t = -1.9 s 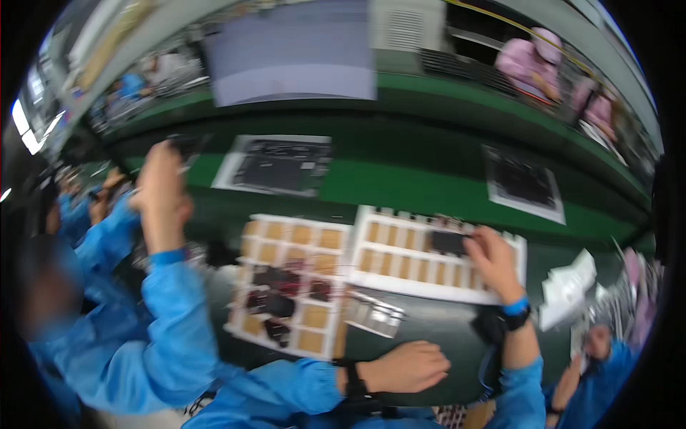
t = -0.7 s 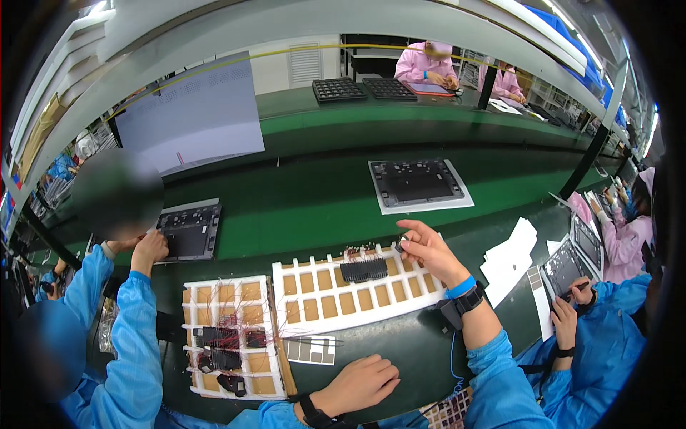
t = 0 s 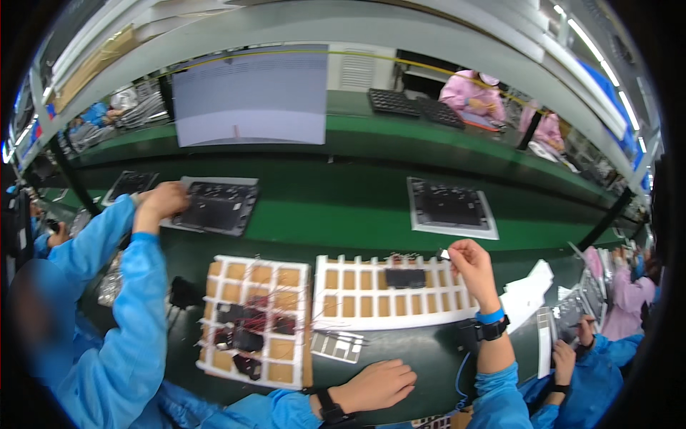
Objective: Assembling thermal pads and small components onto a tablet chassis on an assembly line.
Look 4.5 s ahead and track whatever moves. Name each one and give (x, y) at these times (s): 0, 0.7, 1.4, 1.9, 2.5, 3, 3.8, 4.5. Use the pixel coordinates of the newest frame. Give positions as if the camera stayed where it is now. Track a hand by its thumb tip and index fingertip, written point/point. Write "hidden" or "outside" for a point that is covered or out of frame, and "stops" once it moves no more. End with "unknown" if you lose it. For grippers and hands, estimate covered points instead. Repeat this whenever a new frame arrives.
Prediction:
small black speaker module with wires: (445, 254) (475, 198) (465, 199) (459, 198) hidden hidden hidden hidden
small black speaker module with wires: hidden hidden hidden hidden hidden hidden (224, 316) (387, 213)
left hand: (412, 387)/(407, 383) (406, 395)/(400, 393) (403, 398)/(398, 396) (407, 397)/(402, 395) (417, 390)/(412, 387) (414, 389)/(428, 369) (414, 398)/(426, 378) (411, 392)/(404, 389)
right hand: (450, 251)/(448, 249) (474, 199)/(478, 199) (463, 204)/(467, 203) (458, 201)/(459, 199) (421, 196)/(418, 194) (244, 319)/(235, 312) (232, 319)/(231, 310) (389, 221)/(388, 213)

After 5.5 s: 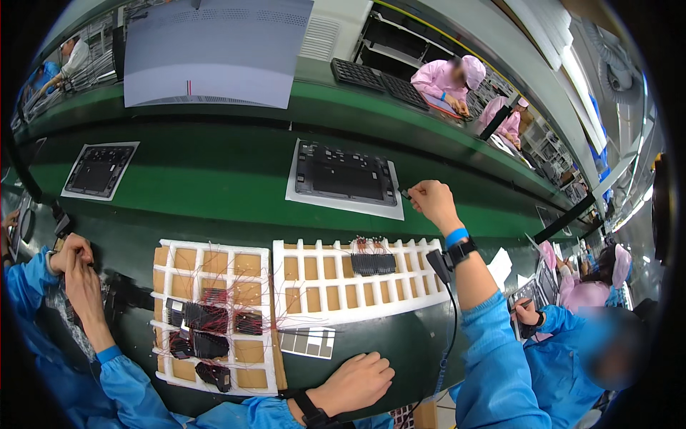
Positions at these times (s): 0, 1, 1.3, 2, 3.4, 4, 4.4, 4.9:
small black speaker module with wires: (405, 194) (384, 194) (381, 194) (368, 192) hidden hidden hidden hidden
right hand: (411, 190)/(411, 197) (383, 190)/(386, 188) (378, 191)/(382, 192) (384, 197)/(371, 194) (415, 235)/(411, 236) (417, 231)/(411, 228) (418, 235)/(414, 234) (419, 233)/(414, 235)

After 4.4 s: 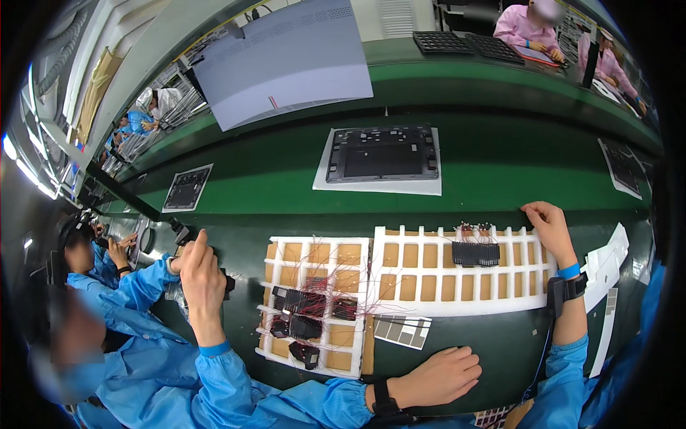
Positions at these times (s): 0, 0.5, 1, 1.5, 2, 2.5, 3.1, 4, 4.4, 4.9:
right hand: (530, 209)/(526, 209) (530, 207)/(526, 210) (530, 207)/(525, 211) (529, 207)/(524, 209) (527, 207)/(525, 209) (526, 207)/(522, 208) (506, 257)/(503, 237) (491, 239)/(491, 238) (497, 257)/(487, 245) (494, 273)/(488, 245)

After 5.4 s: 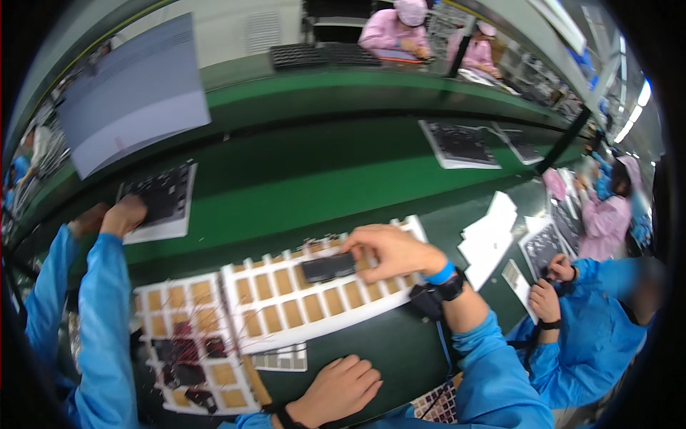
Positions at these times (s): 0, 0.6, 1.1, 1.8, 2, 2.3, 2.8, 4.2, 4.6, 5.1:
small black speaker module with wires: hidden hidden hidden hidden hidden (213, 332) (202, 334) (475, 150) (473, 163) (466, 165)
left hand: (380, 382)/(373, 381) (395, 377)/(386, 374) (157, 197)/(158, 197) (137, 210)/(139, 211) (122, 215)/(120, 219) (194, 254)/(194, 254) (391, 380)/(388, 376) (382, 385)/(374, 384) (383, 390)/(374, 390) (382, 392)/(373, 391)
right hand: (362, 277)/(346, 253) (353, 289)/(349, 281) (229, 396)/(215, 389) (223, 393)/(211, 385) (205, 393)/(198, 388) (217, 323)/(203, 326) (200, 315)/(184, 325) (477, 151)/(473, 157) (475, 164)/(478, 163) (466, 164)/(470, 163)

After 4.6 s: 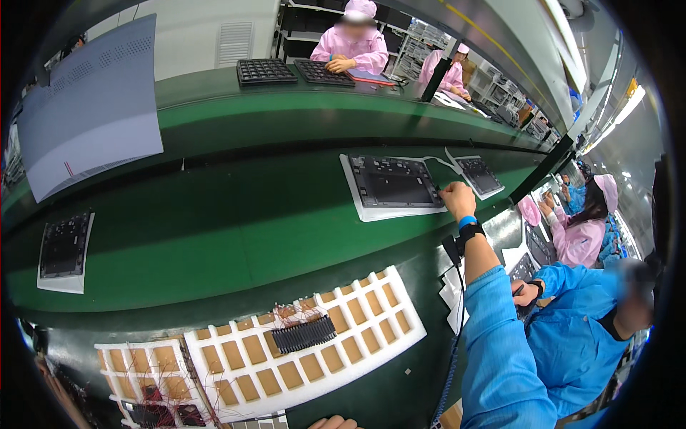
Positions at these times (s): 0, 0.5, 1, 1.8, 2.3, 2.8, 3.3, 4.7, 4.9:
small black speaker module with wires: (439, 193) (431, 195) (426, 195) (417, 194) (413, 193) (410, 196) hidden hidden hidden
small black speaker module with wires: hidden hidden hidden hidden hidden hidden hidden (348, 294) (360, 284)
right hand: (441, 194)/(444, 193) (431, 194)/(435, 192) (422, 196)/(424, 190) (416, 193)/(418, 193) (411, 195)/(413, 188) (409, 196)/(410, 193) (415, 186)/(414, 178) (354, 299)/(353, 292) (365, 280)/(361, 275)

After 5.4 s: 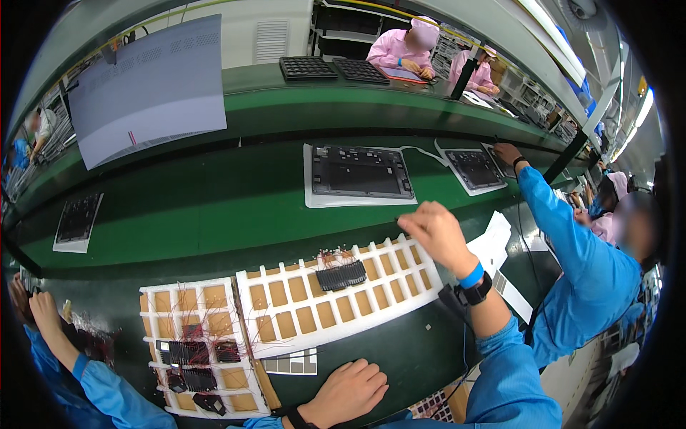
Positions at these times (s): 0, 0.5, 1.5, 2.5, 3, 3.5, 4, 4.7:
small black speaker module with wires: (398, 221) (401, 163) (385, 163) (374, 161) (361, 165) hidden hidden hidden
right hand: (404, 226)/(406, 224) (400, 162)/(406, 165) (381, 167)/(387, 166) (384, 171)/(372, 161) (370, 181)/(361, 172) (387, 224)/(386, 225) (382, 236)/(385, 242) (381, 243)/(384, 244)

